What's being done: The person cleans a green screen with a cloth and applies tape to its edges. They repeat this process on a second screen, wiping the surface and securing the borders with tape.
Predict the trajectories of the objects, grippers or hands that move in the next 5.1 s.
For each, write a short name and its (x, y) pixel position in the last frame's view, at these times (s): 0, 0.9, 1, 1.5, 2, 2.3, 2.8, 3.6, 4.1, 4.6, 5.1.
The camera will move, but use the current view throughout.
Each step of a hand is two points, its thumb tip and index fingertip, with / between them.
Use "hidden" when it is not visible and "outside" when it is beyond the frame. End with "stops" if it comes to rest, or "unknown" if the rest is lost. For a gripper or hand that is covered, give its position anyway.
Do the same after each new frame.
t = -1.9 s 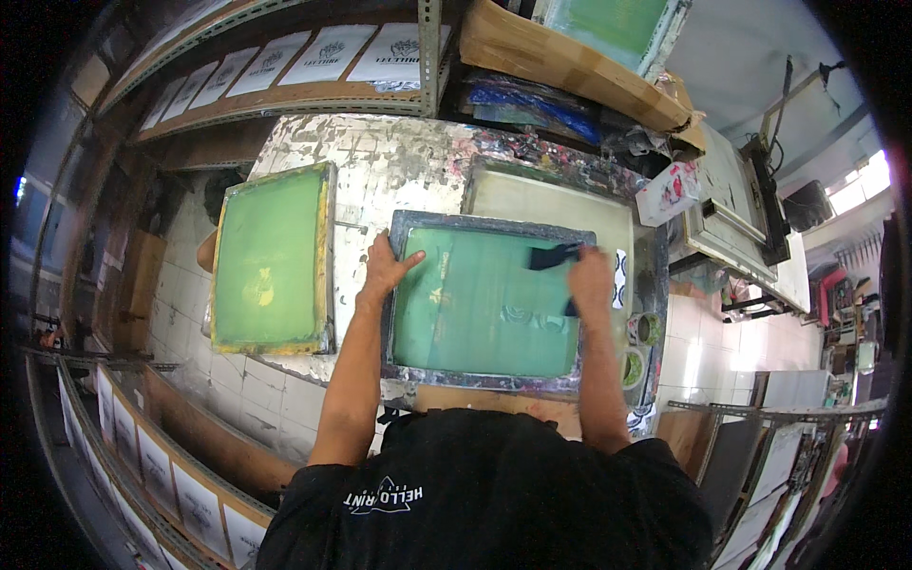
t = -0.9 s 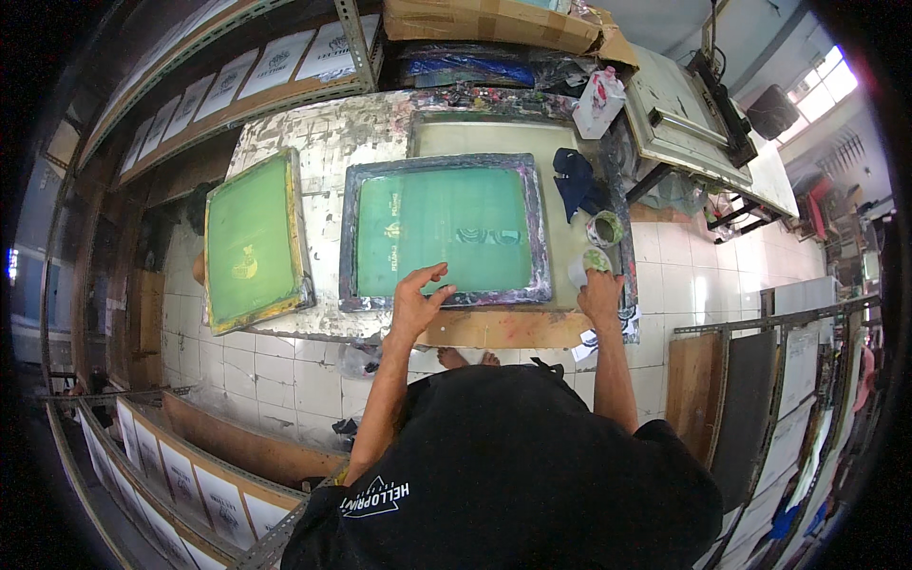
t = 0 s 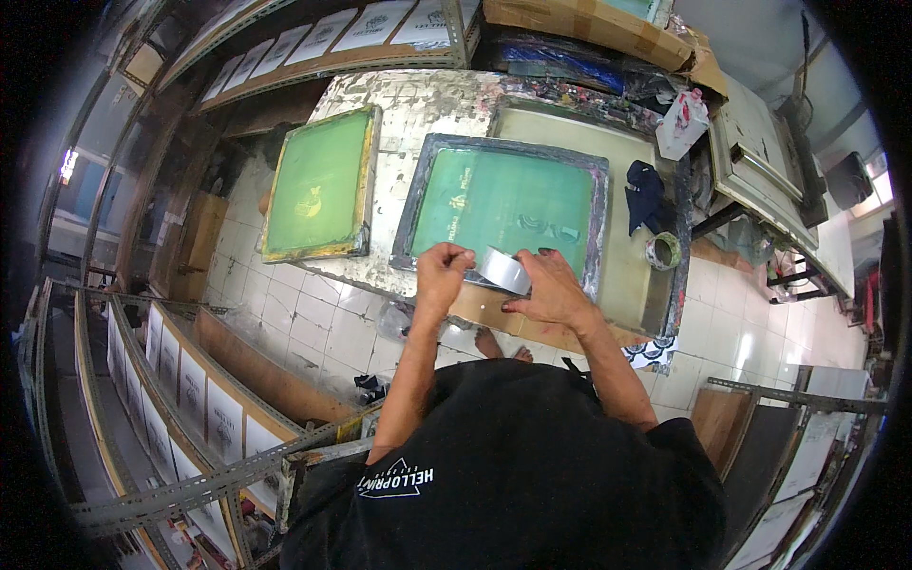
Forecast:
clear tape roll with green core: (504, 271) (600, 303) (607, 300) (615, 288) (628, 362) (609, 364) (657, 269) (658, 288) stops
left hand: (471, 254)/(469, 258) (399, 257)/(392, 263) (395, 259)/(389, 266) (336, 245)/(335, 250) (147, 287)/(147, 274) (142, 289)/(142, 276) (154, 282)/(159, 271) (249, 212)/(249, 213) (413, 253)/(400, 255) (414, 259)/(404, 258) (415, 256)/(403, 238)
right hand: (509, 298)/(518, 266) (594, 304)/(606, 282) (598, 304)/(610, 282) (607, 290)/(612, 282) (600, 472)/(600, 482) (568, 477)/(566, 487) (649, 274)/(665, 265) (558, 254)/(580, 233) (584, 290)/(588, 298) (579, 290)/(591, 296) (578, 283)/(599, 276)

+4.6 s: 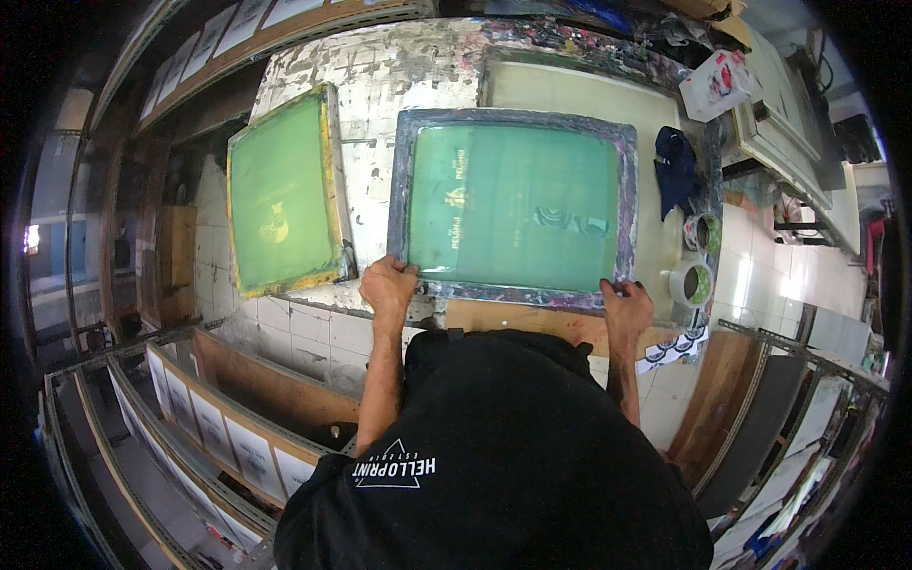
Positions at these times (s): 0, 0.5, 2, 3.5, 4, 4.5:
dark navy cloth: (675, 168) (675, 168) (556, 260) (591, 264) (543, 261) (435, 252)
left hand: (413, 269)/(400, 270) (413, 266)/(394, 249) (450, 292)/(425, 269) unknown
right hand: (606, 285)/(618, 288) (605, 277)/(628, 268) (581, 271)/(575, 259) (614, 275)/(618, 262) (562, 267)/(551, 259) (453, 257)/(445, 252)

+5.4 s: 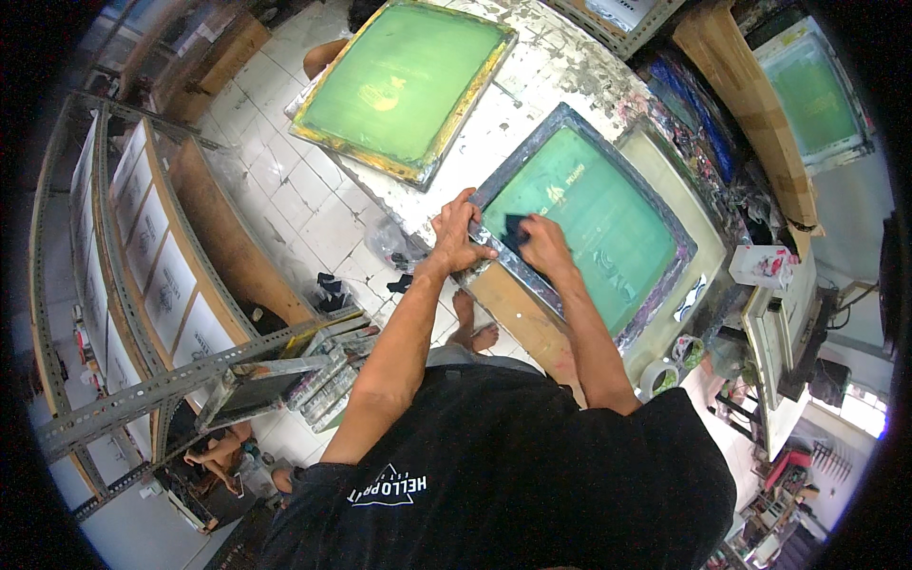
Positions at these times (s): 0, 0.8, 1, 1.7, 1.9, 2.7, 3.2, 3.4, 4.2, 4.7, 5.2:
teal screen with dark frame: (584, 225) (584, 225) (583, 224) (587, 212) (593, 221) (600, 242) stops
dark navy cloth: (516, 232) (643, 364) (646, 380) (646, 380) (646, 380) (646, 380) (674, 372) (678, 362) (688, 355) stops
clear tape roll with green core: (660, 379) (660, 379) (660, 379) (660, 379) (660, 379) (659, 380) (687, 401) (698, 386) (663, 323) (628, 296) (625, 282)
left hand: (493, 259)/(476, 221) (503, 186)/(485, 156) (498, 179)/(483, 152) (521, 261)/(518, 286) (531, 279)/(526, 312) (507, 268)/(503, 249) (543, 246)/(548, 222) (551, 253)/(559, 228) (632, 234)/(628, 243) (605, 255)/(603, 256) (587, 227)/(582, 229)
right hand: (526, 239)/(523, 233) (624, 377)/(641, 371) (559, 367)/(567, 355) (636, 261)/(663, 264) (639, 266)/(668, 260) (644, 387)/(660, 377) (701, 394)/(700, 397) (721, 379)/(713, 384) (645, 348)/(675, 313) (606, 320)/(638, 289) (614, 306)/(637, 280)

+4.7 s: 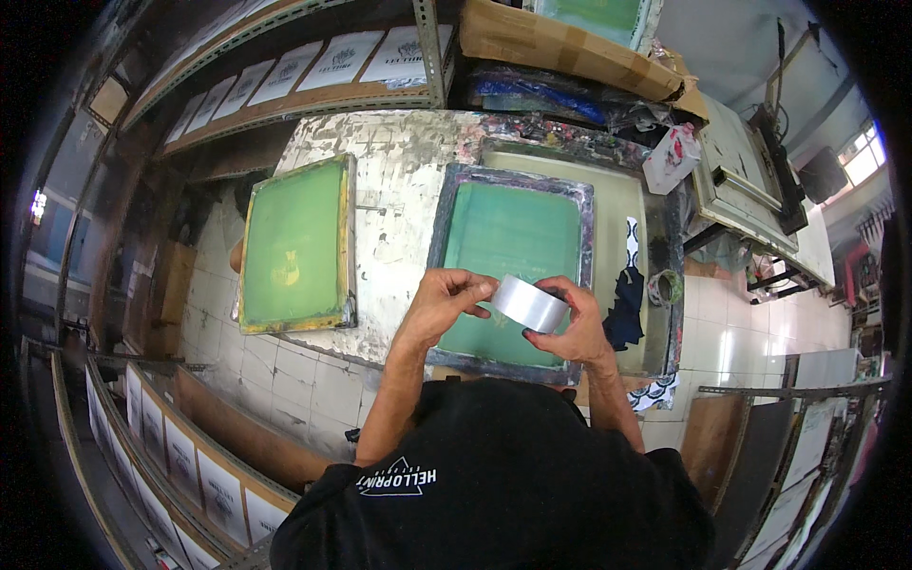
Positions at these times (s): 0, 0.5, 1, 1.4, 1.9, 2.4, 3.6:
clear tape roll with green core: (529, 304) (531, 290) (538, 303) (602, 311) (610, 302) (679, 293) (665, 327)
left hand: (489, 287)/(494, 288) (472, 273)/(470, 278) (468, 282)/(455, 289) (437, 284)/(424, 295) (403, 287)/(391, 297) (194, 294)/(198, 278) (140, 363)/(143, 353)
right hand: (527, 334)/(535, 290) (540, 316)/(543, 280) (558, 326)/(557, 290) (605, 325)/(613, 294) (598, 307)/(605, 295) (635, 375)/(654, 365) (651, 332)/(663, 325)

